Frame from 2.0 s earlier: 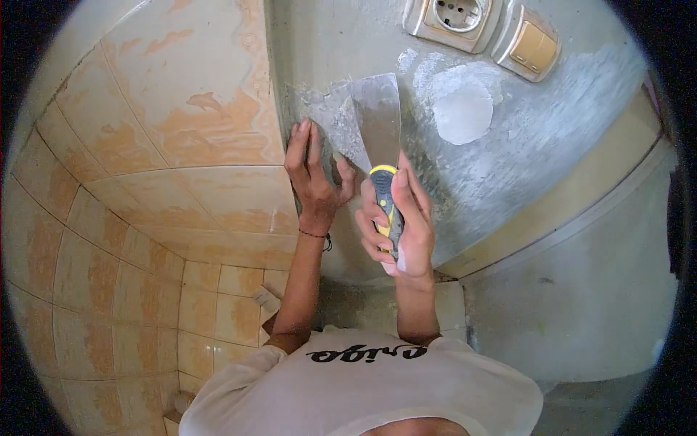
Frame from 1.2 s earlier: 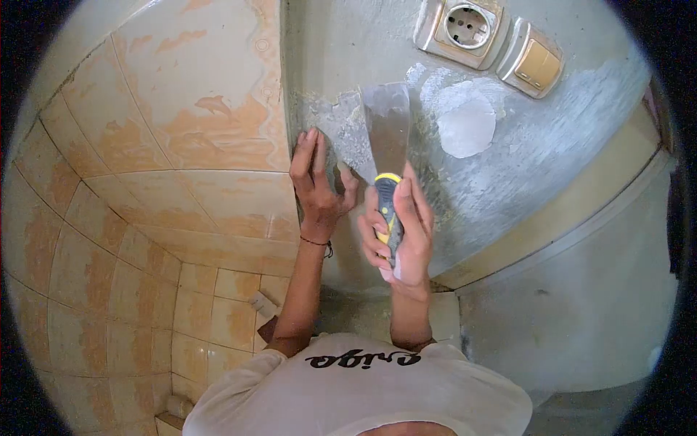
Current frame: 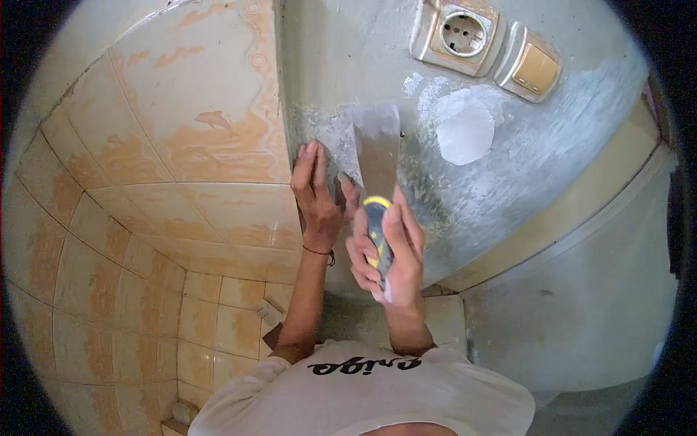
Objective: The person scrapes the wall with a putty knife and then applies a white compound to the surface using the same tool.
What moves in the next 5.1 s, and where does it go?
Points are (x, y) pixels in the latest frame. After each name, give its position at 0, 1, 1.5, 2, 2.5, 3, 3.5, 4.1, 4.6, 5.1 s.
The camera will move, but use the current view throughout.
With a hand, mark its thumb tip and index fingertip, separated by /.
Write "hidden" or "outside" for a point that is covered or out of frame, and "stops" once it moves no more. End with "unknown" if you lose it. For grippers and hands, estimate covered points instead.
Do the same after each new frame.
putty knife with grey and yellow handle: (377, 201) (390, 200) (374, 195) (388, 207) (372, 183) (396, 205) (378, 195) (368, 183) (374, 199) (382, 207)
right hand: (393, 207)/(375, 170) (409, 205)/(391, 166) (391, 200)/(374, 163) (411, 212)/(384, 175) (403, 187)/(366, 160) (421, 202)/(387, 171) (402, 192)/(370, 169) (393, 184)/(340, 173) (393, 208)/(364, 190) (397, 214)/(369, 181)

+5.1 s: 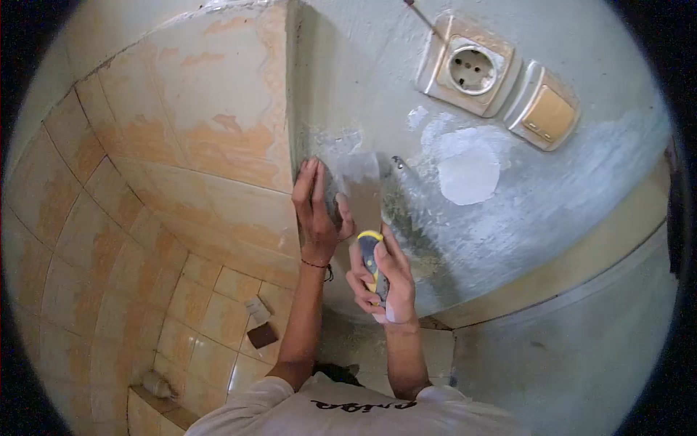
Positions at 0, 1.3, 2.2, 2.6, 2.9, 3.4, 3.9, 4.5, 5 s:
putty knife with grey and yellow handle: (370, 233) (349, 208) (343, 211) (347, 212) stops
right hand: (381, 243)/(365, 206) (364, 214)/(350, 182) (356, 221)/(352, 187) unknown

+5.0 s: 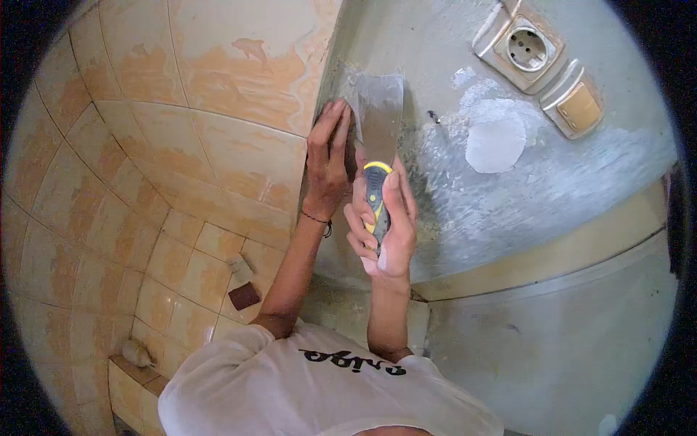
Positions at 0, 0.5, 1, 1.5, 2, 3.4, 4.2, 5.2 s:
putty knife with grey and yellow handle: (377, 166) (377, 169) (372, 166) (373, 162) (372, 161) (380, 165) (370, 159) (387, 218)
right hand: (399, 171)/(366, 148) (398, 174)/(364, 155) (393, 172)/(365, 157) (391, 169)/(367, 153) (396, 173)/(366, 151) (402, 171)/(371, 150) (387, 169)/(366, 143) (378, 227)/(386, 206)

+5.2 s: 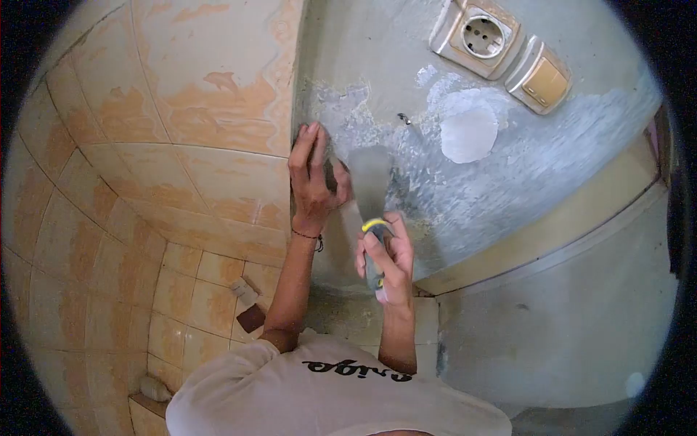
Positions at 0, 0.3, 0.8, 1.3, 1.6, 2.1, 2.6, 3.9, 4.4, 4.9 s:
putty knife with grey and yellow handle: (375, 222) (392, 224) (389, 208) (380, 200) (412, 211) (407, 206) (406, 206) (398, 206) (402, 207) (409, 208)
left hand: (333, 162)/(320, 130) (335, 175)/(320, 143) (335, 177)/(320, 147) unknown
right hand: (367, 232)/(372, 211) (390, 237)/(391, 207) (397, 213)/(376, 212) (385, 206)/(357, 211) (414, 223)/(404, 203) (424, 221)/(412, 187) (422, 220)/(413, 188) (413, 219)/(405, 188) (414, 221)/(407, 190) (422, 224)/(415, 190)

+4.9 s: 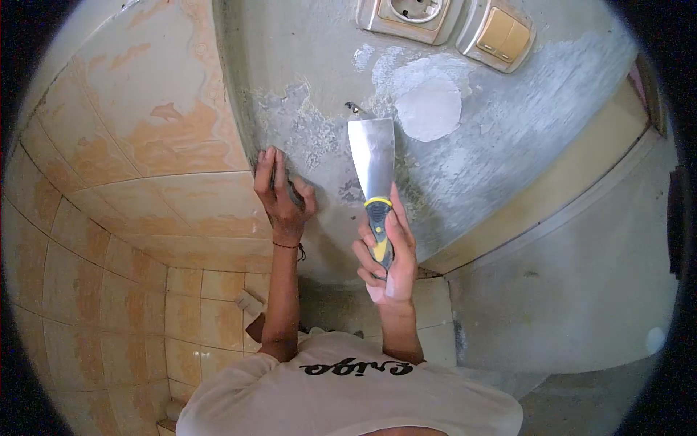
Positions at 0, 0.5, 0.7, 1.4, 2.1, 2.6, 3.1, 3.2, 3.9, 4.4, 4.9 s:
putty knife with grey and yellow handle: (378, 199) (376, 199) (376, 199) (376, 197) (375, 196) (376, 196) (377, 197) (380, 199) (377, 201) (381, 199) (401, 189)

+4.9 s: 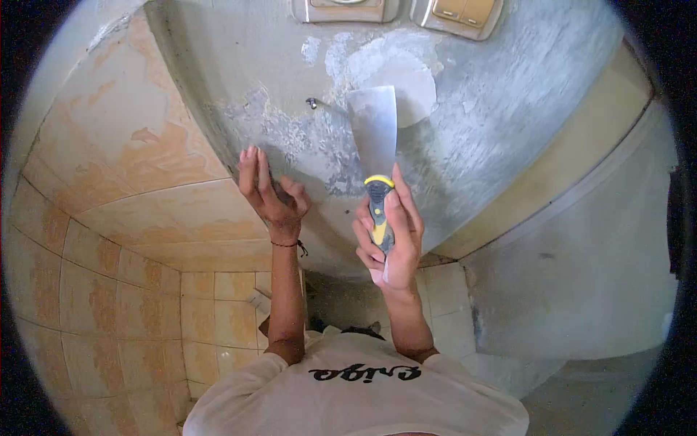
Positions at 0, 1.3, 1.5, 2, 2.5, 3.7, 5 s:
left hand: (282, 178)/(258, 153) (286, 170)/(264, 139) (284, 168)/(264, 138) (300, 164)/(282, 133) (316, 172)/(288, 131) (311, 168)/(283, 130) (310, 168)/(282, 130)
right hand: (395, 197)/(387, 161) (402, 186)/(393, 151) (407, 193)/(395, 159) (414, 184)/(387, 188) (413, 161)/(363, 148) (405, 169)/(381, 130) (405, 164)/(379, 124)

